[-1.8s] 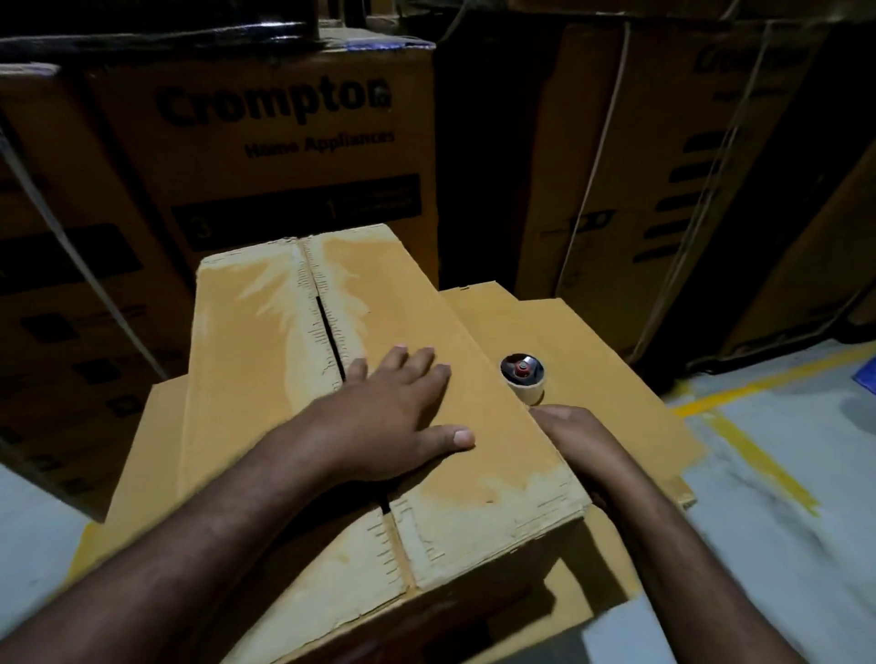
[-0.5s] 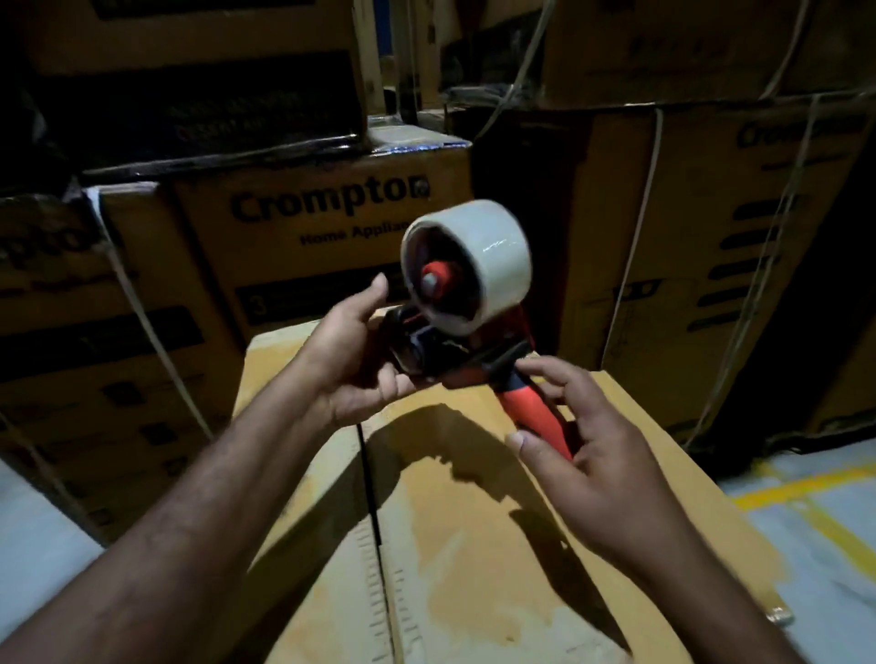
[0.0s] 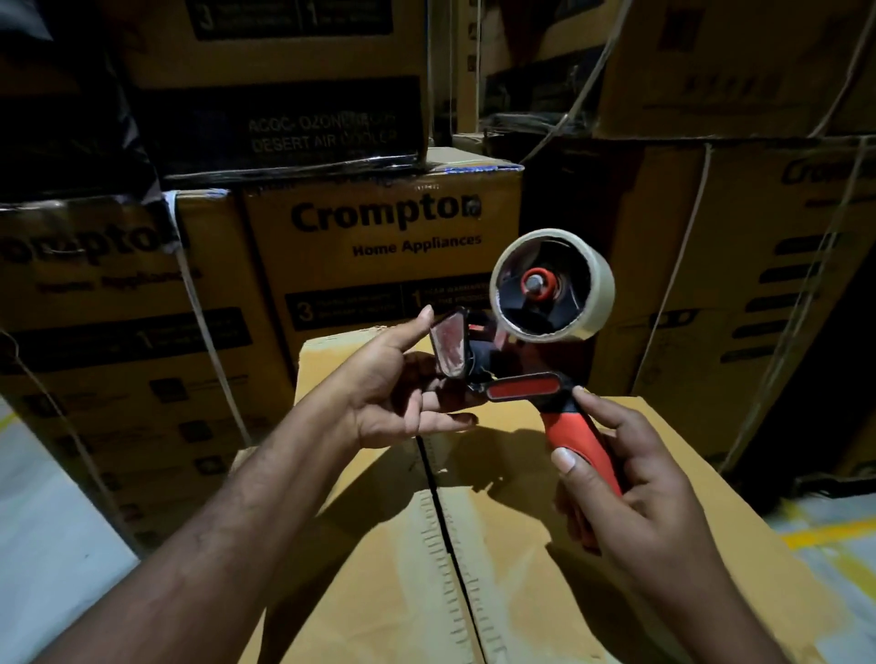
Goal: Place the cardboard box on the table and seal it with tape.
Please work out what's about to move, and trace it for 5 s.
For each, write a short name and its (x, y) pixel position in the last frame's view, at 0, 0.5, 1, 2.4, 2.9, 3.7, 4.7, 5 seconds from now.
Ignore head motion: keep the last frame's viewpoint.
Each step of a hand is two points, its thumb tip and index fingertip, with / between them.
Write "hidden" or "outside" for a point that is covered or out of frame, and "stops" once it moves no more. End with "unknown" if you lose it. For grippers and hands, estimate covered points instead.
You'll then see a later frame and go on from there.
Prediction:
red and black tape dispenser: (534, 353) (520, 350) (472, 341) (391, 315) (381, 318) (402, 374) (411, 380) (410, 386)
left hand: (442, 315)/(465, 364) (457, 377)/(471, 374) (420, 376)/(427, 368) (380, 325)/(382, 326) (371, 335)/(381, 338) (394, 324)/(387, 341) outside outside/(449, 585)
right hand: (564, 468)/(572, 394) (557, 445)/(563, 390) (487, 431)/(499, 374) (400, 366)/(409, 330) (393, 370)/(397, 331) (410, 445)/(418, 389) (416, 461)/(433, 399) (409, 465)/(424, 404)

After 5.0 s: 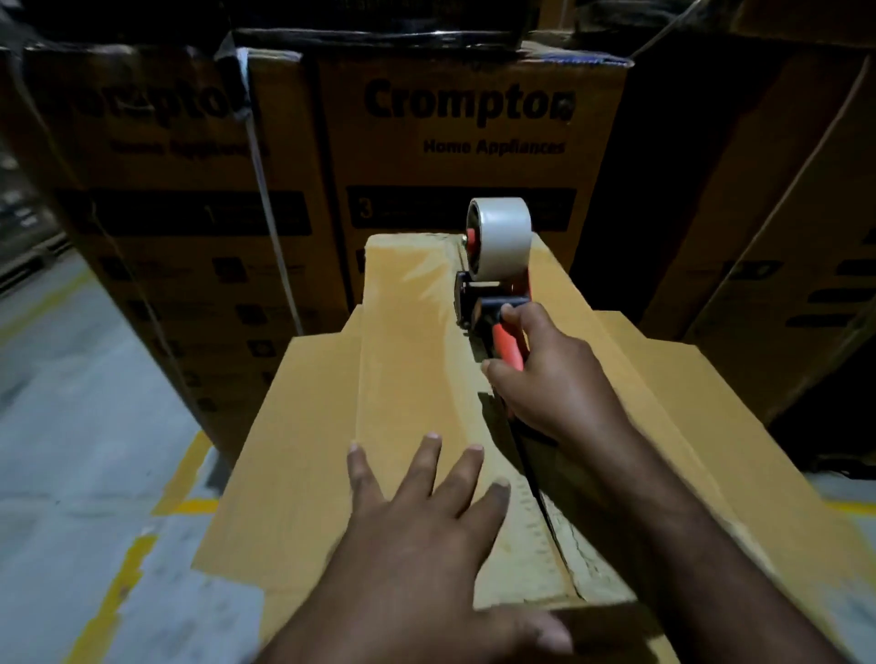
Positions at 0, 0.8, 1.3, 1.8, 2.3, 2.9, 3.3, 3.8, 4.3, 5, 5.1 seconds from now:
red and black tape dispenser: (495, 281) (522, 281) (512, 289) (531, 337) (555, 347) (548, 355) (552, 380) (582, 438) (607, 466) (669, 551) (677, 557)
left hand: (566, 605)/(517, 465) (644, 600)/(590, 510) (625, 589)/(585, 557) (601, 657)/(574, 637) (610, 577)/(605, 599) (610, 626)/(596, 600) (599, 639)/(581, 647) (624, 587)/(597, 555) (559, 538)/(540, 474) (604, 613)/(590, 409) (596, 593)/(583, 406)
right hand: (484, 356)/(506, 302) (517, 352)/(527, 300) (511, 361)/(519, 312) (539, 426)/(544, 355) (566, 439)/(582, 351) (560, 444)/(571, 358) (566, 471)/(572, 383) (611, 563)/(610, 434) (624, 622)/(632, 473) outside/(699, 564) outside/(700, 576)

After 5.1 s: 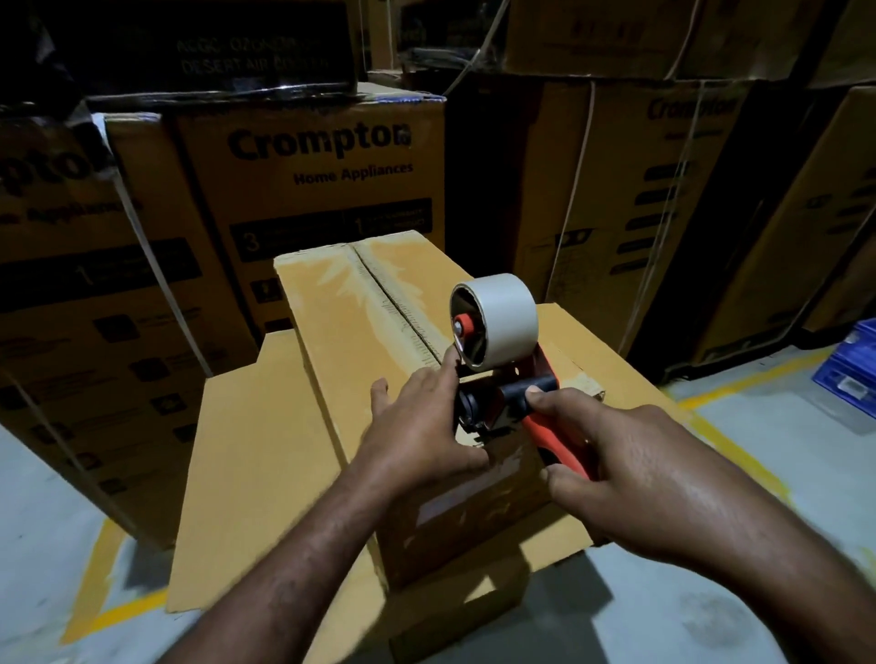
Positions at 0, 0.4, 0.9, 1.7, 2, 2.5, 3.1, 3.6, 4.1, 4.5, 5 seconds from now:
brown cardboard box: (422, 390) (422, 390) (422, 390) (422, 390) (422, 390) (422, 390) (422, 390) (422, 390) (456, 328) (427, 345) (425, 350)
red and black tape dispenser: (502, 374) (510, 386) (522, 406) (498, 401) (507, 418) (505, 419) (512, 425) (627, 304) (496, 228) (503, 240) (496, 235)
left hand: (491, 447)/(453, 331) (480, 437)/(446, 322) (474, 431)/(470, 401) (425, 400)/(466, 366) (425, 395)/(468, 357) (449, 414)/(484, 366) (473, 406)/(474, 354) (483, 373)/(462, 333) (464, 338)/(462, 324) (422, 303)/(410, 281) (452, 317)/(432, 290)
right hand: (532, 468)/(516, 380) (540, 496)/(532, 390) (538, 526)/(555, 415) (515, 499)/(527, 427) (517, 532)/(533, 457) (514, 519)/(528, 444) (506, 515)/(526, 451) (603, 407)/(649, 332) (489, 299)/(511, 251) (500, 305)/(515, 263) (493, 295)/(508, 255)

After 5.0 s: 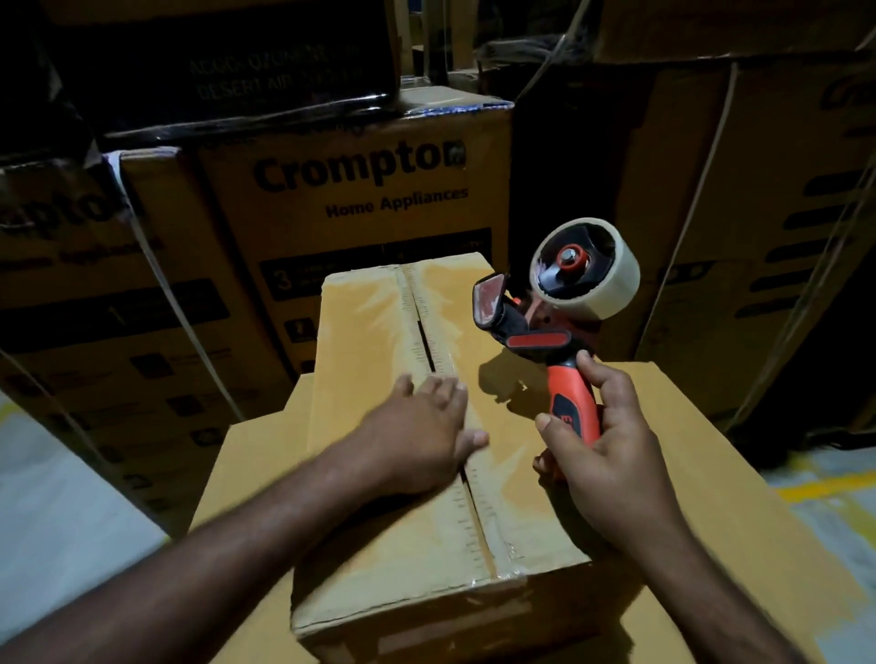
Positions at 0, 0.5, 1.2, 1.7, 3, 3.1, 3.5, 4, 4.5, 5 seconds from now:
brown cardboard box: (452, 459) (452, 459) (433, 478) (430, 460) (471, 418) stops
red and black tape dispenser: (554, 324) (544, 318) (406, 435) (347, 438) (227, 377) (205, 383) (158, 397) (172, 365) (184, 372) (198, 376)
left hand: (483, 428)/(464, 375) (411, 364)/(383, 337) (345, 398)/(344, 366) (258, 520)/(179, 497) (162, 371)/(253, 396) (166, 372)/(243, 398) (150, 367)/(200, 378) (167, 393)/(192, 383) (106, 362)/(208, 376) (183, 431)/(200, 410)
right hand: (541, 419)/(572, 357) (523, 414)/(558, 351) (406, 549)/(434, 446) (358, 546)/(375, 444) (293, 513)/(279, 401) (271, 526)/(265, 403) (246, 543)/(231, 409) (253, 517)/(240, 394) (261, 510)/(249, 404) (282, 513)/(270, 406)

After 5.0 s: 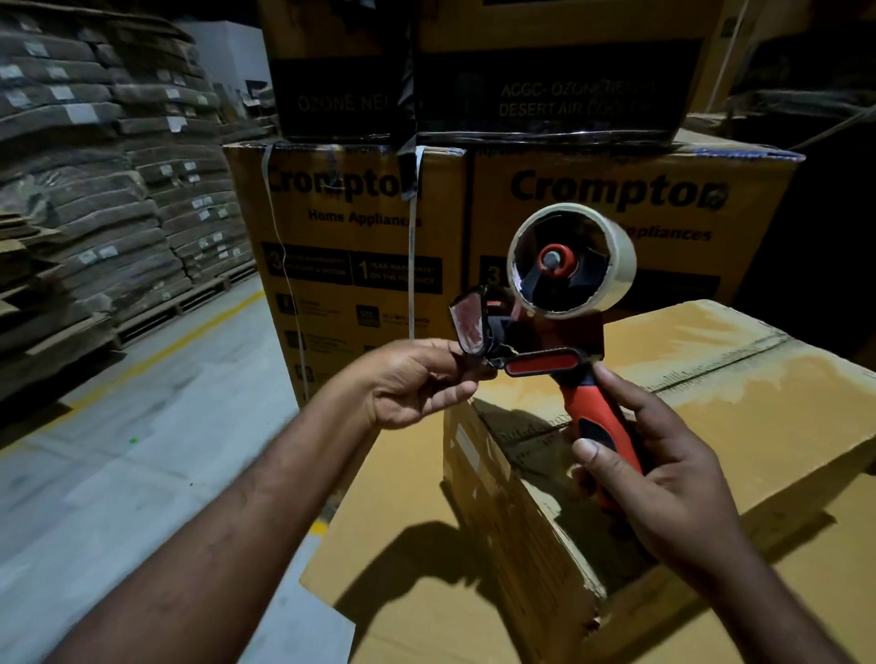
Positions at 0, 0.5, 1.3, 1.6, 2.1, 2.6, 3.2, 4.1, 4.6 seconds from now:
red and black tape dispenser: (550, 329) (511, 376) (556, 326) (531, 353) (518, 366) (523, 382) (500, 388) (499, 400) (534, 447)
left hand: (462, 370)/(480, 358) (423, 344)/(431, 343) (467, 374)/(484, 367) (461, 377)/(475, 367) (458, 363)/(460, 364) (432, 357)/(439, 361) (440, 367)/(440, 369) (459, 361)/(460, 376) (511, 402)/(500, 381)
right hand: (588, 460)/(606, 370) (563, 491)/(564, 397) (591, 455)/(609, 367) (574, 470)/(585, 380) (542, 462)/(556, 390) (547, 491)/(563, 406) (528, 489)/(538, 404) (533, 500)/(525, 414) (578, 563)/(576, 446)

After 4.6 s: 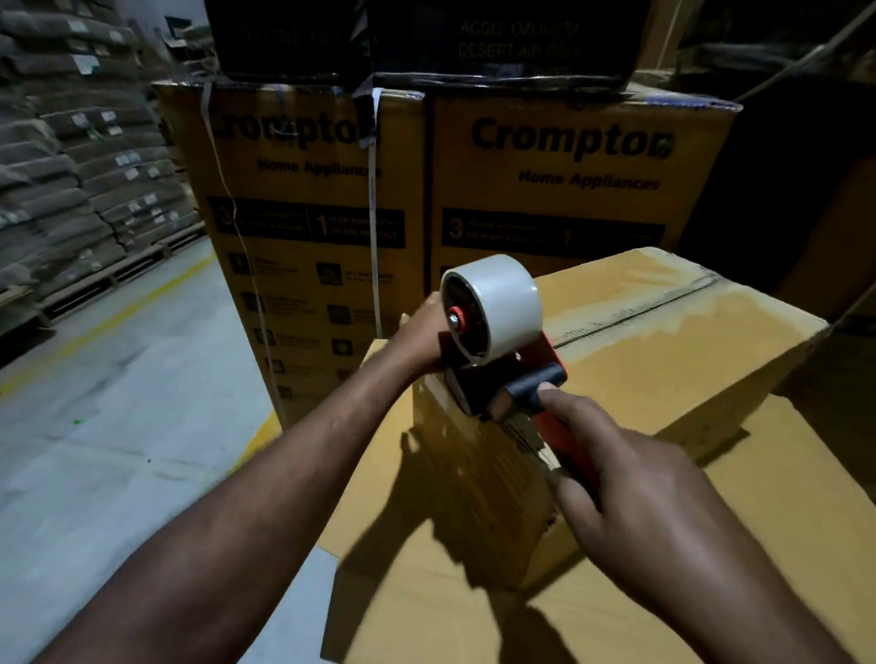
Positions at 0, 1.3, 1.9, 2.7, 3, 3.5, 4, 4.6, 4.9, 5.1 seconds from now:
brown cardboard box: (595, 383) (595, 383) (595, 383) (595, 383) (595, 383) (595, 383) (603, 410) (628, 401) (602, 391) (605, 387)
red and black tape dispenser: (504, 363) (663, 529) (698, 607) (671, 604) (680, 593) (763, 597) (774, 426) (531, 243) (517, 249) (497, 258)
left hand: (478, 341)/(467, 324) (522, 442)/(506, 388) (605, 458)/(577, 385) (590, 440)/(558, 377) (600, 446)/(564, 380) (602, 484)/(573, 421) (571, 473)/(559, 422) (463, 411)/(474, 355) (480, 374)/(426, 345) (470, 360)/(412, 336)
right hand: (544, 458)/(542, 357) outside/(722, 557) outside/(770, 663) outside/(715, 657) outside/(737, 634) outside/(831, 622) (817, 600)/(849, 473) (524, 336)/(557, 275) (510, 336)/(538, 281) (504, 344)/(527, 287)

